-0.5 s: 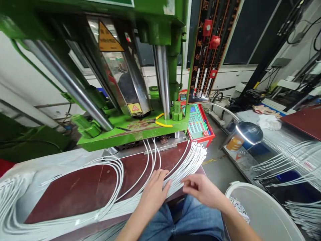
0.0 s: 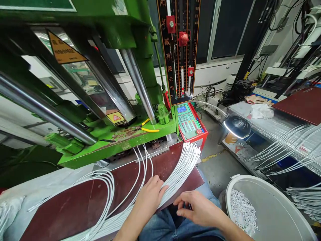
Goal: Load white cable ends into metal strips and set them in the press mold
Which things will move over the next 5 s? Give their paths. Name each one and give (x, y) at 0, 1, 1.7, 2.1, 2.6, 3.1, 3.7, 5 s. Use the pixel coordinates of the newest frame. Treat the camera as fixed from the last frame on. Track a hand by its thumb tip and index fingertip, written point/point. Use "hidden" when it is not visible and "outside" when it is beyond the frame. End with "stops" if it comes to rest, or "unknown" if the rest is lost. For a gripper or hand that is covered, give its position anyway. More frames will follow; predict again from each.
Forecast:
bunch of four white cables: hidden (160, 173) (153, 173) (152, 171) (161, 177) (163, 177) (163, 177) (163, 187)
left hand: (166, 185)/(163, 190) (157, 181)/(155, 187) (148, 184)/(147, 192) (147, 183)/(148, 192) (155, 188)/(156, 194) (155, 189)/(155, 193) (156, 191)/(158, 186) (157, 198)/(156, 212)
right hand: (179, 213)/(174, 207) (172, 219)/(168, 215) (157, 205)/(152, 204) (164, 196)/(162, 190) (154, 189)/(158, 200) (155, 191)/(159, 202) (157, 188)/(158, 181) (169, 180)/(163, 175)

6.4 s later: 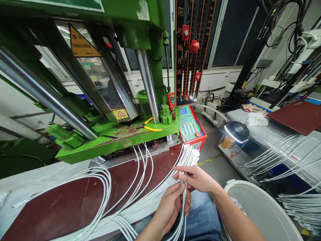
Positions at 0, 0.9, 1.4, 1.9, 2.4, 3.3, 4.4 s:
flat metal strip: (153, 153) (153, 154) (175, 165) (170, 169) (172, 169) (171, 173) (172, 176)
bunch of four white cables: (184, 197) (159, 202) (176, 199) (175, 200) (175, 202) (175, 203) (172, 208)
left hand: (186, 182)/(190, 190) (168, 188)/(172, 188) (184, 188)/(184, 199) (184, 190)/(185, 202) (177, 187)/(181, 191) (184, 191)/(181, 201) (178, 189)/(176, 198)
right hand: (180, 175)/(172, 168) (160, 156)/(162, 154) (179, 167)/(174, 165) (176, 172)/(170, 168) (177, 171)/(171, 167) (176, 174)/(171, 171) (178, 177)/(172, 173)

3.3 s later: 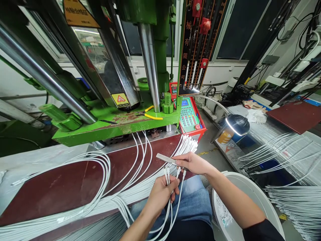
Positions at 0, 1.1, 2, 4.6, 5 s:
flat metal strip: (170, 161) (171, 163) (174, 160) (155, 152) (155, 152)
flat metal strip: hidden hidden hidden (130, 133) (136, 166)
bunch of four white cables: (143, 154) (143, 154) (143, 154) (122, 157) (135, 202)
bunch of four white cables: (173, 187) (171, 191) (175, 190) (154, 168) (154, 168)
white plastic molding runner: hidden hidden hidden (121, 134) (137, 172)
left hand: (181, 178)/(178, 187) (176, 175)/(173, 183) (170, 175)/(174, 177) (135, 154)/(143, 155) (111, 164)/(122, 168)
right hand: (175, 163)/(169, 159) (177, 165)/(170, 161) (179, 162)/(173, 160) (138, 123)/(142, 126) (154, 151)/(152, 153)

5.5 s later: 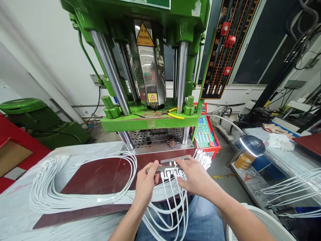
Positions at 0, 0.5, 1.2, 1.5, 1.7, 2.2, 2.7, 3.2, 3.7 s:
flat metal strip: (166, 169) (165, 169) (184, 177) (189, 177) (184, 170) (181, 138) (162, 153) (161, 151) (164, 151)
bunch of four white cables: (173, 196) (176, 202) (184, 200) (195, 205) (186, 194) (170, 178) (97, 158) (123, 152) (123, 152)
bunch of four white cables: (175, 169) (175, 169) (175, 169) (175, 169) (175, 169) (175, 169) (175, 169) (175, 169) (178, 177)
white plastic molding runner: (172, 173) (173, 175) (258, 230) hidden hidden hidden hidden hidden hidden
left hand: (158, 162)/(161, 169) (165, 162)/(168, 169) (175, 166)/(178, 174) (186, 164)/(187, 175) (180, 167)/(183, 171) (172, 185)/(179, 201) (101, 151)/(93, 163) (156, 165)/(154, 176) (194, 191)/(187, 205)
right hand: (181, 175)/(176, 161) (174, 181)/(169, 163) (246, 201)/(248, 201) (200, 178)/(198, 175) (186, 170)/(191, 176) (183, 142)/(188, 148) (164, 154)/(168, 152) (166, 151)/(169, 149) (176, 159)/(175, 158)

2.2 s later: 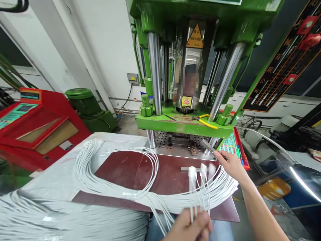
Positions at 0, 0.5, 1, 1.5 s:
flat metal strip: (211, 148) (183, 158) (183, 156) (186, 157)
bunch of four white cables: (200, 195) (126, 149) (149, 149) (149, 149)
left hand: (205, 207)/(211, 229) (130, 143)/(122, 152) (182, 173)/(177, 184) (221, 217)/(211, 230)
right hand: (214, 154)/(217, 162) (186, 160)/(190, 158) (189, 158)/(192, 156) (199, 169)/(197, 167)

